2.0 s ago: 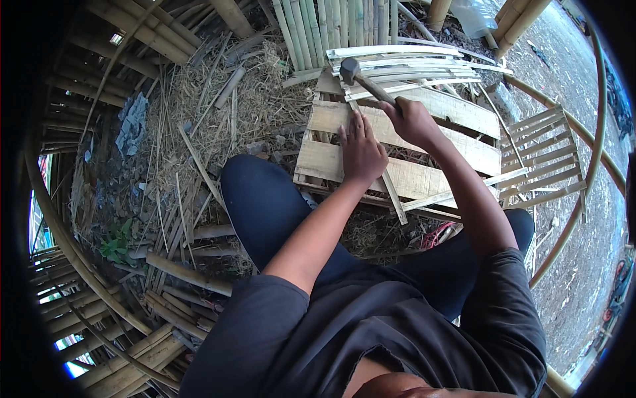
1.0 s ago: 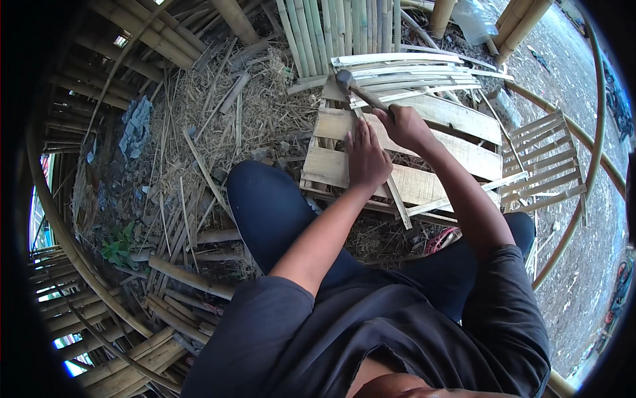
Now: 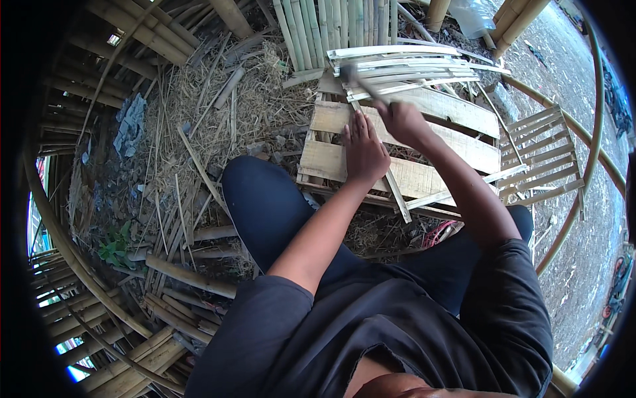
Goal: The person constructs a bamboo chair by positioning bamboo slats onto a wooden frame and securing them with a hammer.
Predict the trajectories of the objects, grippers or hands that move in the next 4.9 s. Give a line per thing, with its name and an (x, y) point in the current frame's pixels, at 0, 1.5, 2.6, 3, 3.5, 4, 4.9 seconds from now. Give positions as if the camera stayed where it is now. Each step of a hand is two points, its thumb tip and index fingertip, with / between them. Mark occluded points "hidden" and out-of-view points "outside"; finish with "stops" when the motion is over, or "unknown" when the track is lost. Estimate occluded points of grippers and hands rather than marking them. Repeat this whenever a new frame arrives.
hammer with wooden handle: (372, 92) (353, 94) (371, 87) (366, 95) (360, 56) (367, 85) (369, 99)
right hand: (371, 99)/(387, 111) (359, 108)/(377, 119) (375, 94)/(394, 117) (364, 100)/(385, 119) (364, 68)/(382, 94) (371, 93)/(386, 115) (368, 102)/(385, 121)

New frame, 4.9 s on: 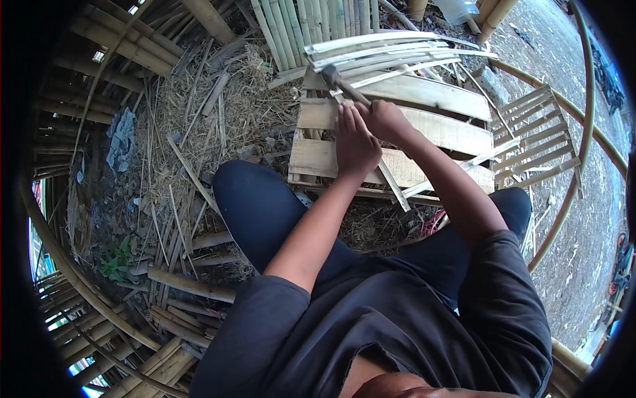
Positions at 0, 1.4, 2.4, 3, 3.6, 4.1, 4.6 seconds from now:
hammer with wooden handle: (354, 94) (447, 148) (438, 154) (438, 154) (438, 154) (438, 147) (436, 147)
partly built bamboo slat frame: (385, 64) (391, 71) (388, 76) (385, 74) (392, 77) (372, 70) (378, 75)
left hand: (367, 133)/(348, 107) (369, 138)/(354, 108) (369, 143)/(358, 120) (369, 132)/(339, 121) (382, 145)/(342, 127) (310, 70)/(289, 64) (309, 62)/(295, 67)
right hand: (353, 97)/(373, 114) (436, 164)/(443, 175) (457, 145)/(465, 159) (455, 154)/(460, 163) (465, 146)/(470, 152) (430, 160)/(445, 158) (433, 172)/(441, 167)

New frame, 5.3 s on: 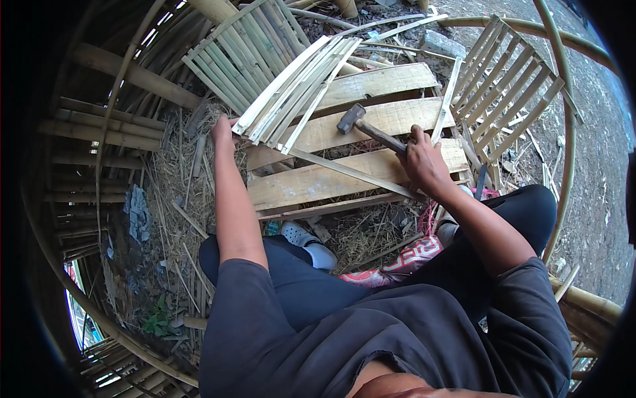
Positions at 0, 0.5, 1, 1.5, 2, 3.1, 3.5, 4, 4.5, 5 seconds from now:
hammer with wooden handle: (380, 136) (393, 128) (413, 113) (425, 95) (441, 97) (369, 150) (369, 129) (367, 170) (375, 178) (367, 173)
partly built bamboo slat frame: (310, 96) (308, 103) (318, 115) (323, 116) (318, 105) stops
left hand: (224, 116)/(237, 118) (243, 127)/(246, 133) (274, 164)/(275, 165) (358, 171)/(337, 138) (349, 162)/(328, 131) (316, 133)/(312, 113) stops
right hand: (403, 154)/(411, 151) (418, 138)/(427, 138) (428, 127)/(441, 127) (427, 114)/(427, 131) (428, 113)/(433, 120) (388, 166)/(408, 176) (389, 149)/(408, 162) (388, 179)/(409, 180) stops

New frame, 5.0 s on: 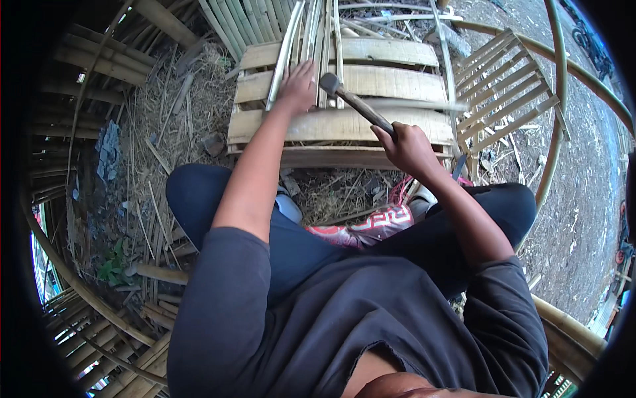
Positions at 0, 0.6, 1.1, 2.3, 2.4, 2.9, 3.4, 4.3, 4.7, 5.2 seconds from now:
hammer with wooden handle: (364, 109) (398, 73) (395, 64) (378, 56) (379, 57) (378, 55) (374, 54) (419, 19) (414, 19) (419, 21)
partly built bamboo slat frame: (320, 52) (318, 51) (320, 55) (320, 40) (321, 40) (320, 40) (318, 41) (351, 29) (350, 25) (323, 43)
left hand: (312, 78)/(314, 61) (309, 80)/(310, 62) (325, 119)/(326, 96) (325, 90)/(345, 75) (327, 89)/(346, 75) (331, 85)/(350, 81) (331, 83)/(345, 84) (335, 43)/(345, 31) (331, 41)/(342, 27) (337, 85)/(342, 79)
right hand: (374, 128)/(394, 140) (401, 99)/(411, 122) (400, 81)/(415, 96) (389, 85)/(397, 70) (390, 85)/(397, 70) (392, 87)/(396, 71) (380, 72)/(395, 66) (427, 27)/(422, 41) (416, 24)/(416, 37) (424, 32)/(418, 47)

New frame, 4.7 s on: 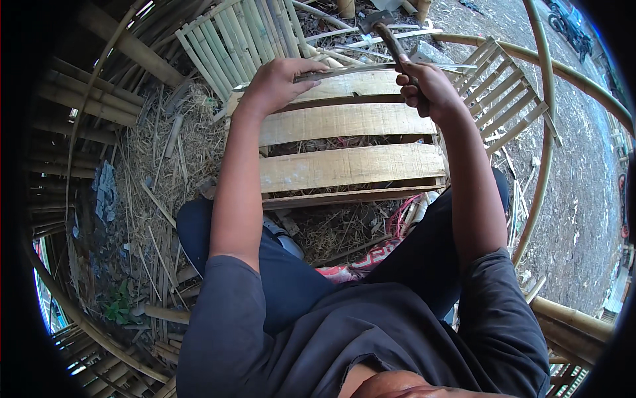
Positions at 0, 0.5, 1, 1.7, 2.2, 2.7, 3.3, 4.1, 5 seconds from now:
hammer with wooden handle: (397, 52) (403, 55) (417, 66) (369, 147) (364, 150) (364, 146) (342, 149) (368, 145) (364, 147)
partly built bamboo slat frame: (333, 66) (307, 86) stops
left hand: (315, 86)/(324, 68) (325, 129)/(330, 123) (322, 119)/(325, 114) (324, 114)/(328, 96) (305, 106)/(305, 86) (306, 104)/(305, 89) (276, 97)/(285, 84) (325, 116)/(325, 92) (327, 113)/(334, 98)
right hand: (400, 56)/(401, 71) (409, 67)/(404, 83) (417, 87)/(414, 102) (379, 166)/(399, 174) (376, 167)/(395, 171) (374, 165)/(395, 171) (348, 162)/(368, 169) (376, 163)/(397, 175) (374, 165)/(395, 173)

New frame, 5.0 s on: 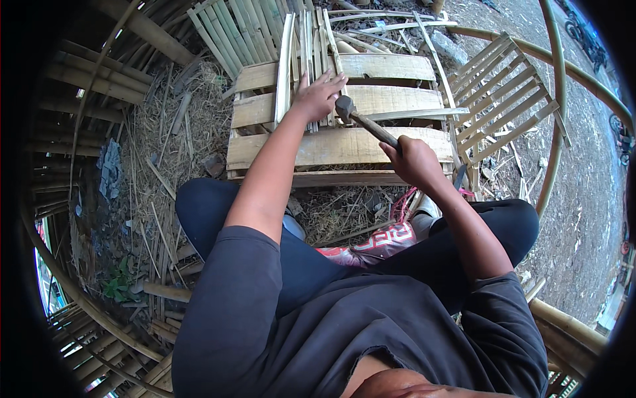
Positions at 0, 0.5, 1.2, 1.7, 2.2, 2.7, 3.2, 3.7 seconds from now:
hammer with wooden handle: (374, 128) (385, 124) (376, 123) (391, 114) (378, 122) (374, 121) (378, 118) (378, 130)

